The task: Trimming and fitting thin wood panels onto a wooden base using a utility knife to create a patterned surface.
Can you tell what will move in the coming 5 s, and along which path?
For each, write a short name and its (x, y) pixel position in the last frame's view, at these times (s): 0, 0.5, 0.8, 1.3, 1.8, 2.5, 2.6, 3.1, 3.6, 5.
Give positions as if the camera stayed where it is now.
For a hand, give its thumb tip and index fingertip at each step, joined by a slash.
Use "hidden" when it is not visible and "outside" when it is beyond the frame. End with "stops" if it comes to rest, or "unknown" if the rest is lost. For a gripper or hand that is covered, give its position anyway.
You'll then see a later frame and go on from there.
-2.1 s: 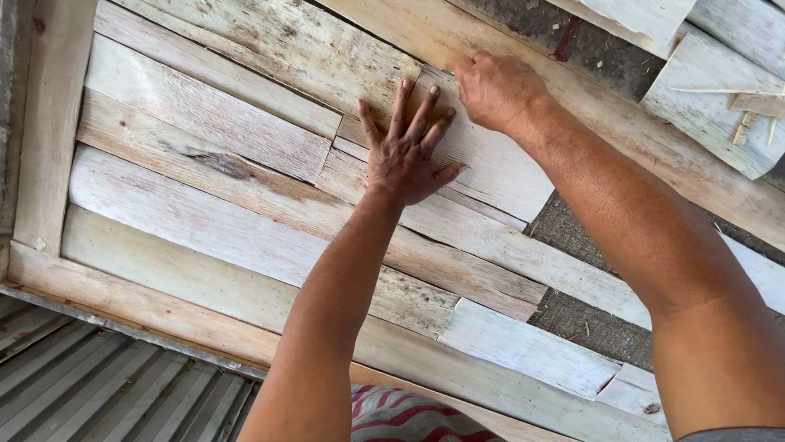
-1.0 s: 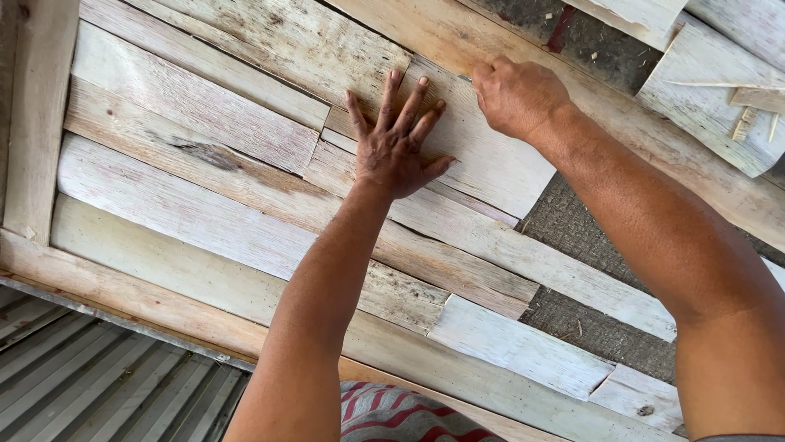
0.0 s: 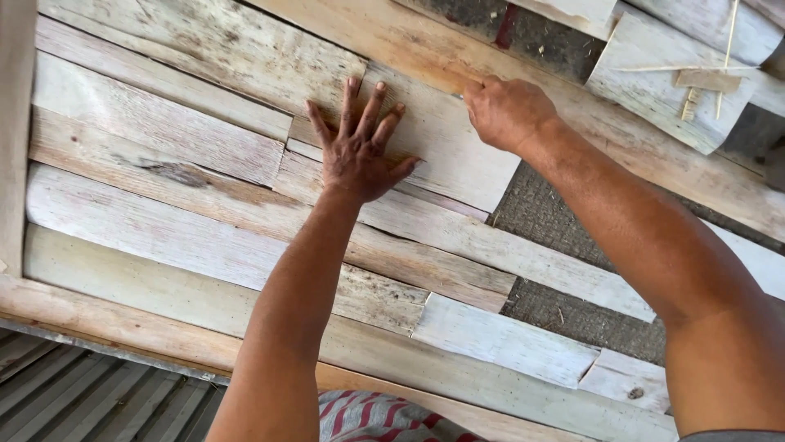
red utility knife: (462, 96) (480, 104) (498, 114) (522, 125) (540, 136) (530, 171) (521, 165) (523, 160) (511, 164) (600, 96)
thin veneer sliver: hidden hidden hidden hidden hidden hidden hidden (528, 140) (524, 155) outside
right hand: (475, 104)/(484, 109) (490, 114)/(499, 113) (509, 125)/(520, 125) (528, 137)/(537, 136) (544, 145)/(556, 143) (521, 169)/(528, 150) (513, 159)/(532, 139) (513, 152)/(515, 138) (504, 158)/(506, 156) (572, 71)/(626, 55)

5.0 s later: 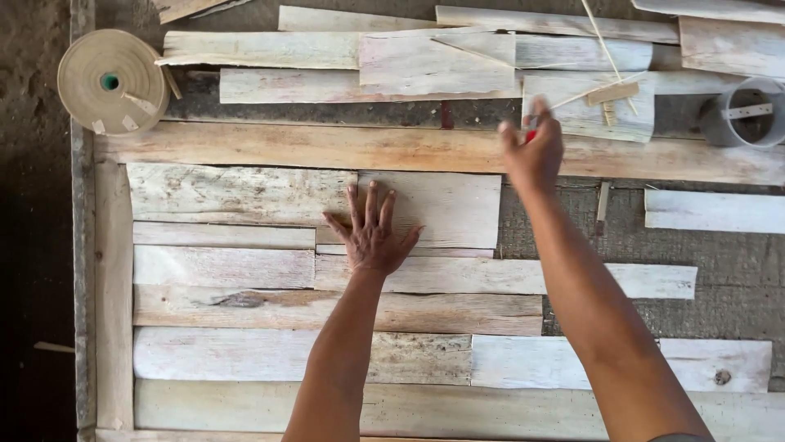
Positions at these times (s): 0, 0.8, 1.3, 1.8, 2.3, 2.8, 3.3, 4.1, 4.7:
red utility knife: (531, 133) (478, 205) (461, 203) (457, 205) (490, 210) (506, 203) (508, 204) (547, 289) (564, 294)
left hand: (418, 230)/(394, 193) (417, 229)/(391, 191) (370, 225)/(382, 198) (374, 237)/(375, 197) (370, 236)/(374, 192) (372, 235)/(375, 193) (373, 236)/(375, 194) (367, 284)/(376, 247) (361, 284)/(373, 253)
right hand: (503, 124)/(535, 101) (439, 200)/(428, 171) (427, 197)/(422, 169) (427, 195)/(420, 167) (475, 209)/(487, 188) (489, 213)/(502, 211) (486, 214)/(494, 212) (527, 302)/(516, 265) (553, 300)/(523, 263)

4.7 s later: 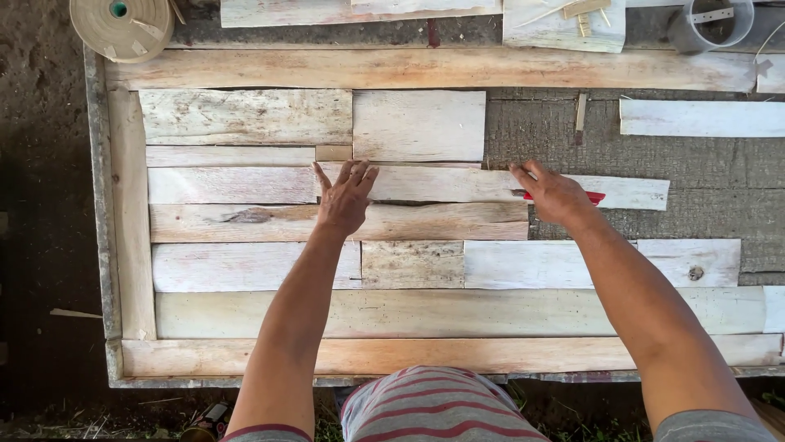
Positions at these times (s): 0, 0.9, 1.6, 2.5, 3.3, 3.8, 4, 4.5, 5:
red utility knife: (552, 195) (544, 200) (539, 200) (490, 169) (493, 179) (496, 192) stops
left hand: (366, 201)/(376, 169) (367, 209)/(373, 184) (378, 204)/(375, 182) (384, 201)/(381, 174) stops
right hand: (542, 203)/(514, 172) (534, 204)/(512, 171) (528, 203)/(509, 169) (481, 181)/(486, 173) (477, 182)/(477, 175) (481, 178)/(481, 168) stops

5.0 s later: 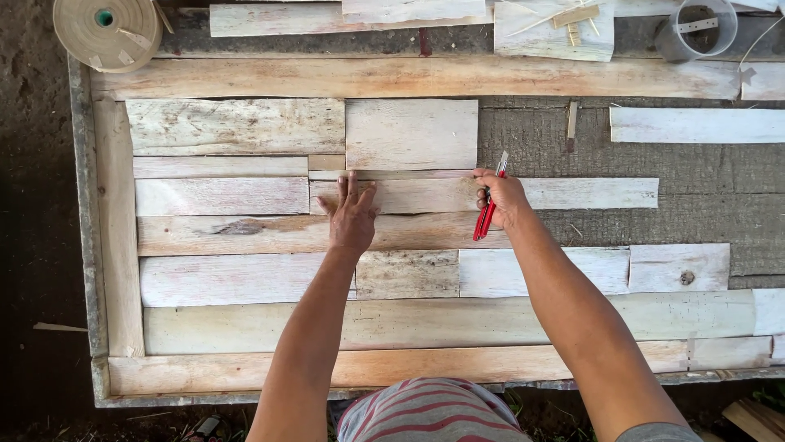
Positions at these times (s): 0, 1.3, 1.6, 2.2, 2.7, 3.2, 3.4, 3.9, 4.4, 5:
red utility knife: (489, 200) (498, 184) (486, 196) (485, 204) (485, 189) stops
left hand: (376, 209)/(376, 185) (376, 210)/(376, 187) (375, 209)/(375, 181) (373, 209)/(374, 178) (372, 210)/(373, 179) (372, 212)/(373, 180) (369, 215)/(378, 181) (374, 209)/(354, 175) (344, 201)/(314, 178) (343, 198)/(309, 174)
right hand: (475, 182)/(473, 173) (479, 177)/(483, 170) (474, 195)/(475, 176) (471, 202)/(470, 180) (471, 191)/(476, 170) stops

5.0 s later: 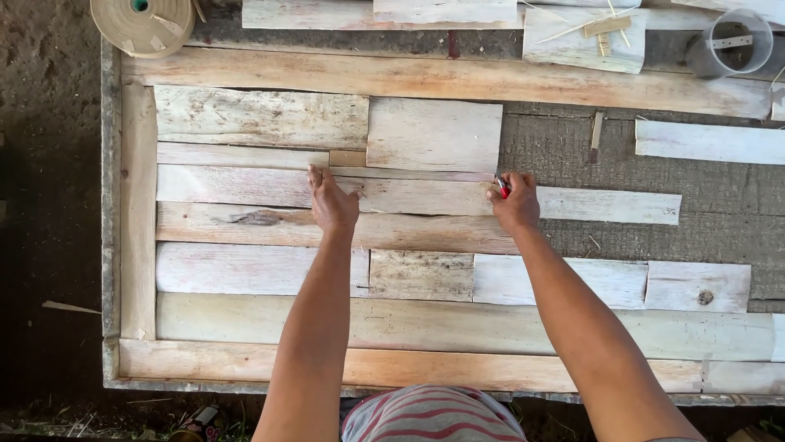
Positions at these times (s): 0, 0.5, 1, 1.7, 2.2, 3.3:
left hand: (360, 196)/(328, 171) (360, 196)/(332, 174) (361, 196)/(332, 175) (359, 198)/(331, 176) (355, 195)/(333, 176) (333, 192)/(333, 175)

